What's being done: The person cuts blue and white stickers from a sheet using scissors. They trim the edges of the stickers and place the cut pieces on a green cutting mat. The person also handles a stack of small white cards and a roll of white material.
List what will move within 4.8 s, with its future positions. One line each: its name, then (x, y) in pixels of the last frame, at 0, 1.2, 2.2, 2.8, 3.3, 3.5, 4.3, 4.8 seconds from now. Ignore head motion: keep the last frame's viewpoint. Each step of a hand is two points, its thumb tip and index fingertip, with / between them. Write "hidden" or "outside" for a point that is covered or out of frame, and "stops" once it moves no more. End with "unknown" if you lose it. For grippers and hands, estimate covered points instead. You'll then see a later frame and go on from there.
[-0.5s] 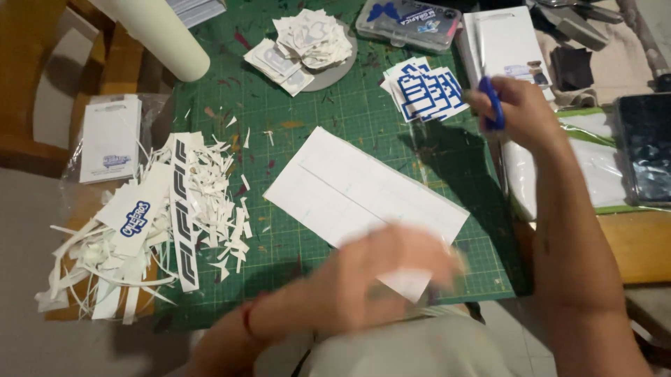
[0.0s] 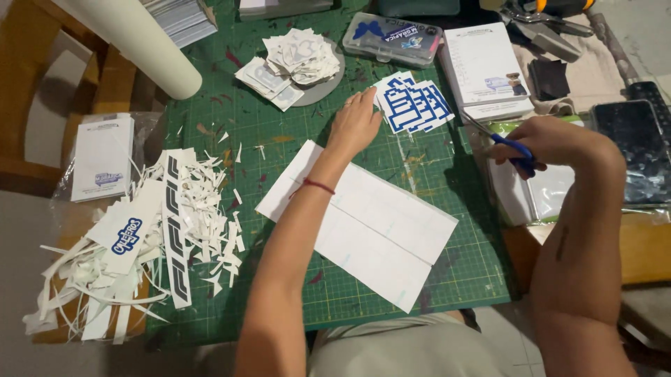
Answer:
blue-handled scissors: (499, 140) (475, 144) (486, 136) (455, 125) (466, 130) (480, 150) (405, 238) (404, 227)
stack of blue and white stickers: (413, 104) (411, 101) (414, 97) (403, 93) (405, 95) (403, 98) stops
left hand: (382, 114)/(376, 90) (392, 97)/(384, 73) (406, 111)/(390, 75) (410, 111)/(389, 75) (409, 118)/(396, 83) (406, 109)/(390, 76) (357, 63)/(356, 37) (251, 209)/(252, 200)
right hand: (489, 157)/(505, 174) (471, 153)/(502, 156) (520, 142)/(530, 148) (481, 131)/(482, 141) (484, 135)/(494, 134) (489, 155)/(496, 142) (410, 261)/(401, 218) (406, 258)/(401, 208)

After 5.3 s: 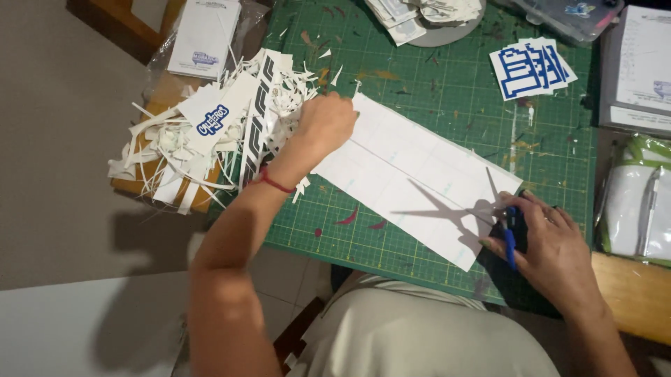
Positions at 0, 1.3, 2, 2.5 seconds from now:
blue-handled scissors: (503, 218) (533, 222) (597, 209) (566, 234)
left hand: (355, 111)/(342, 116) (375, 150)/(366, 123) (428, 245)/(440, 215) (436, 230)/(452, 204)
right hand: (486, 244)/(507, 201) (503, 241)/(522, 198) (564, 226)/(559, 198) (556, 245)/(517, 230)

